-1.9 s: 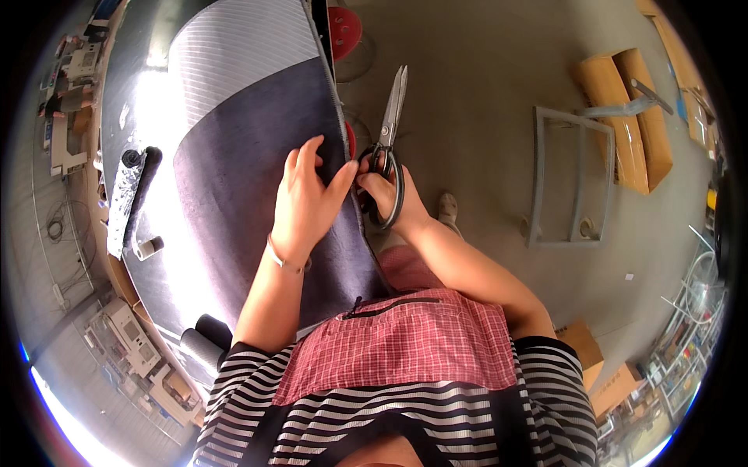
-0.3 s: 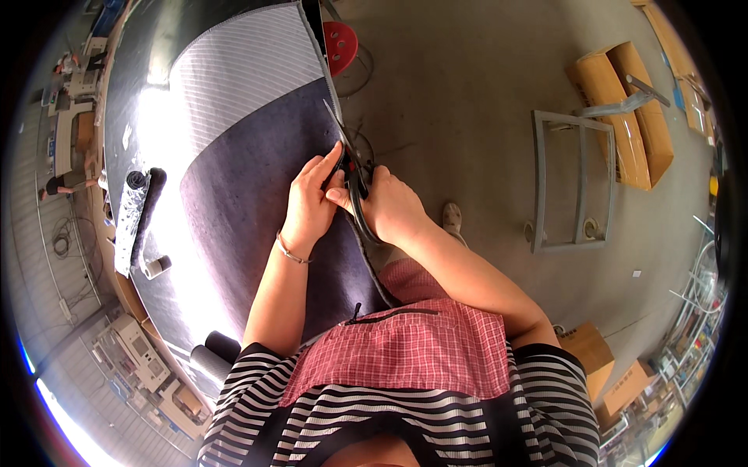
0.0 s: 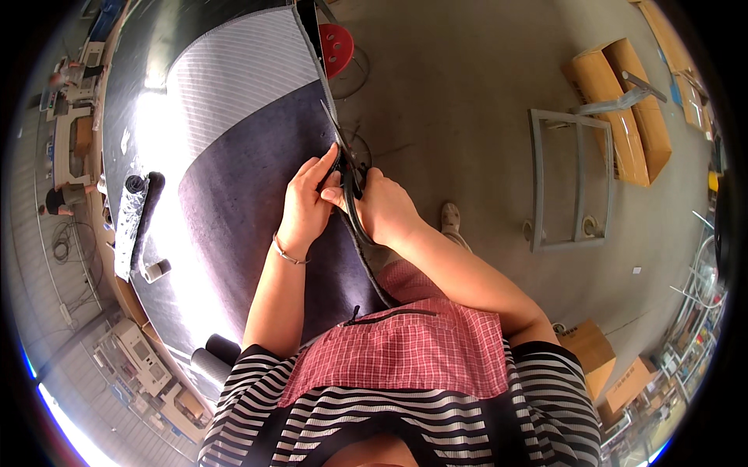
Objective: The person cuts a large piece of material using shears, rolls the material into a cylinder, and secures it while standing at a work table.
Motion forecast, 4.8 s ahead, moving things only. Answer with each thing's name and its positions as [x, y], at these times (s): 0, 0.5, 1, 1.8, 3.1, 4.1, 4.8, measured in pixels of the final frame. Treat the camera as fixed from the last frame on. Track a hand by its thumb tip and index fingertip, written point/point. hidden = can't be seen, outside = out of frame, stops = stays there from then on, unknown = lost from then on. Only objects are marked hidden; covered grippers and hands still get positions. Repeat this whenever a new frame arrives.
large black-handled shears: [347, 158] [346, 158] [345, 149] [342, 145] [339, 126] [333, 104] [347, 96]
left hand: [336, 177]/[336, 148] [336, 178]/[336, 149] [336, 178]/[338, 149] [329, 182]/[339, 150] [335, 181]/[341, 168] [334, 181]/[339, 154] [325, 182]/[326, 151]
right hand: [324, 196]/[374, 193] [323, 194]/[371, 195] [320, 183]/[369, 186] [319, 172]/[363, 181] [320, 143]/[354, 161] [312, 121]/[343, 151] [340, 100]/[338, 141]

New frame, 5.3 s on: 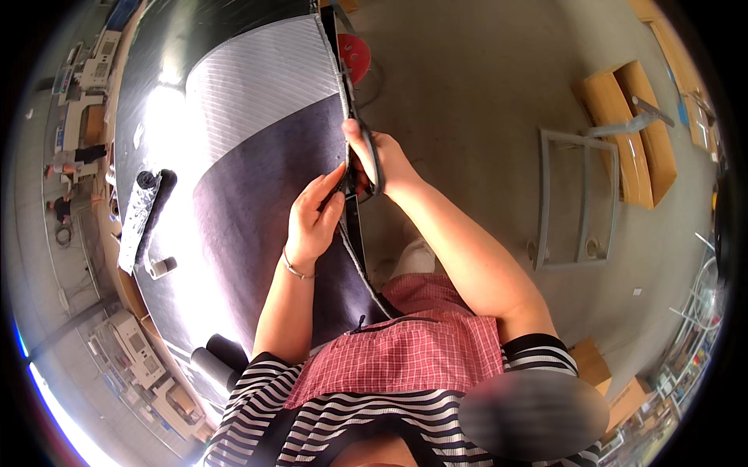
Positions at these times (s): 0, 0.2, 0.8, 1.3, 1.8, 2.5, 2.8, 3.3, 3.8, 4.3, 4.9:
large black-handled shears: [355, 119] [405, 155] [449, 107] [294, 20] [269, 25] stops
purple and grey mat: [264, 170] [233, 184] [222, 202] [232, 230] [232, 223] [246, 240] [262, 229] [272, 217] [275, 222] stops
left hand: [337, 197]/[340, 169] [282, 200]/[278, 170] [263, 194]/[267, 166] [303, 200]/[294, 170] [304, 194]/[293, 165] [318, 195]/[305, 174] [338, 207]/[324, 193] [347, 228]/[335, 207] [348, 229]/[334, 207] [348, 232]/[332, 208] [345, 237]/[329, 211]
right hand: [353, 122]/[354, 157] [393, 152]/[412, 184] [450, 121]/[472, 129] [323, 30]/[330, 17] [335, 120]/[343, 129] [301, 146]/[304, 158] [322, 158]/[326, 155] [340, 162]/[355, 161] [353, 160]/[360, 165] [347, 129]/[345, 134] [358, 165]/[378, 160]

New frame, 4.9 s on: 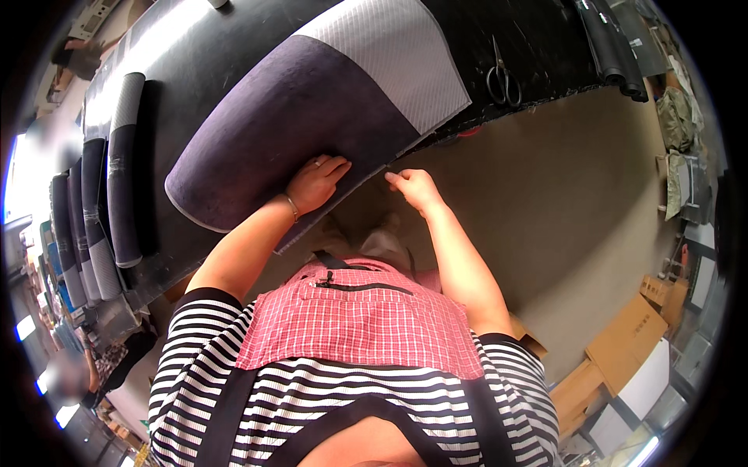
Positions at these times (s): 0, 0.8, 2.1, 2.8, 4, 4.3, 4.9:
purple and grey mat: [318, 114] [332, 108] [332, 114] [343, 114] [348, 114] hidden hidden
left hand: [330, 184]/[349, 165] [394, 167]/[403, 144] [389, 160]/[406, 140] [385, 161]/[404, 140] [382, 162]/[402, 141] unknown
right hand: [392, 173]/[399, 185] [463, 242]/[461, 252] [490, 226]/[491, 232] [446, 139]/[445, 151] [465, 138]/[461, 147] [510, 199]/[507, 199] [471, 135]/[464, 142]

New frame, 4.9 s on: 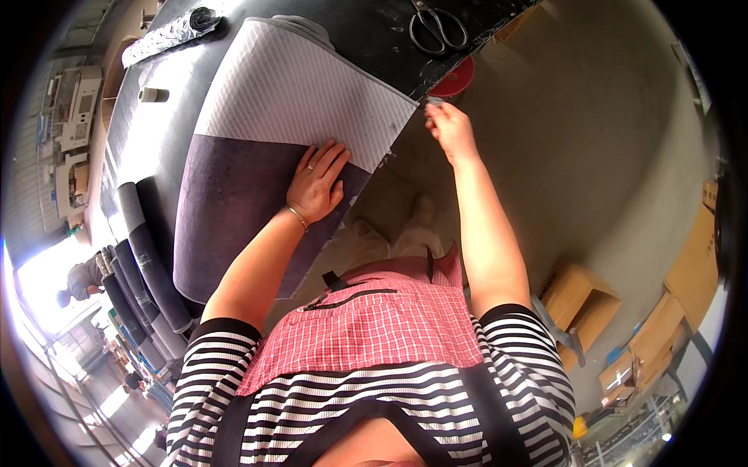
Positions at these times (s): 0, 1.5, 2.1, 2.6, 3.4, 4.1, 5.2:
purple and grey mat: hidden hidden [274, 161] [261, 190] [259, 222] [251, 229] [249, 237]
right hand: [432, 107]/[429, 118] [416, 155]/[410, 156] [361, 196]/[370, 210] [342, 233]/[344, 237] [461, 262]/[458, 258] [445, 267]/[449, 269] [322, 278]/[334, 280]

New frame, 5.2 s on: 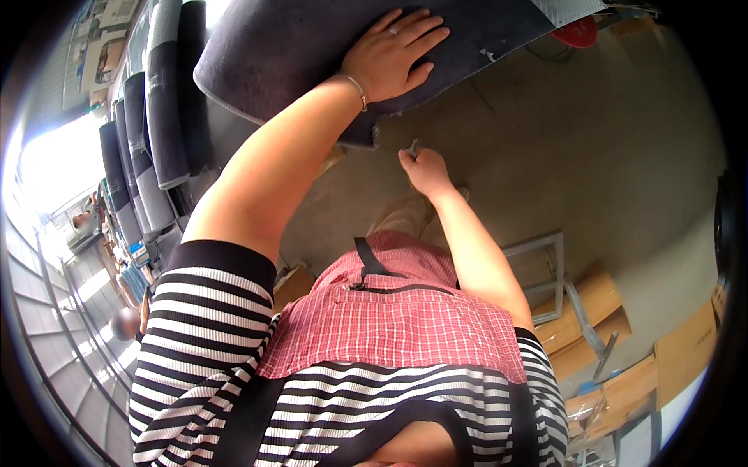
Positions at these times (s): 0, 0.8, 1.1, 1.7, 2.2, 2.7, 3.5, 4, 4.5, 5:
purple and grey mat: [345, 35] [340, 42] [338, 42] [344, 33] [348, 32] [367, 16] [372, 2] stops
left hand: [430, 63]/[447, 33] [432, 64]/[450, 29] [429, 65]/[446, 28] [428, 63]/[448, 32] [426, 63]/[448, 32] [427, 63]/[447, 26] [474, 166]/[481, 167] [368, 225]/[367, 214] [260, 211]/[259, 206] [254, 232]/[258, 233]
right hand: [399, 153]/[408, 164] [356, 150]/[362, 160] [368, 162]/[370, 169] [381, 134]/[380, 141] [410, 130]/[405, 133] [489, 58]/[485, 73] [453, 189]/[447, 196] [362, 204]/[344, 219] [375, 184]/[384, 188] [466, 99]/[471, 102]

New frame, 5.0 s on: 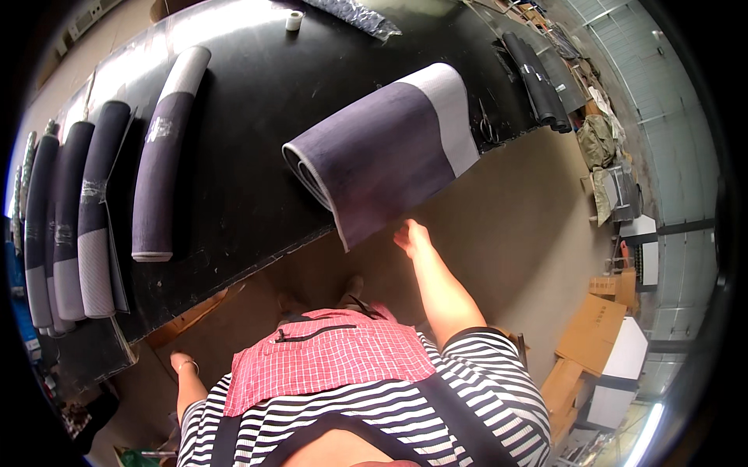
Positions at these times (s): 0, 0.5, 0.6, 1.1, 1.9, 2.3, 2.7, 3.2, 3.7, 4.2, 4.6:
large black-handled shears: [485, 121] [485, 121] [485, 121] [485, 121] [485, 121] [485, 121] [485, 121] [485, 121] [475, 129] [479, 149] [478, 149]
purple and grey mat: [388, 149] [390, 131] [409, 102] [355, 113] [367, 120] [349, 110] [398, 96] [498, 57] [501, 67] stops
left hand: [184, 348]/[187, 349] [273, 303]/[274, 304] [292, 272]/[292, 269] [347, 187]/[328, 134] [332, 126]/[321, 113] [239, 118]/[223, 119] [456, 44]/[455, 37] [503, 34]/[495, 32] [360, 158]/[353, 154] [275, 151]/[266, 141] [174, 194]/[143, 200]
right hand: [403, 219]/[400, 222] [447, 134]/[434, 124] [447, 112]/[422, 97] [391, 160]/[384, 165] [422, 115]/[423, 119] [420, 117]/[418, 121] [437, 117]/[433, 118] [554, 53]/[562, 54] [476, 142]/[484, 140] [480, 161]/[484, 163] [476, 161]/[480, 164]

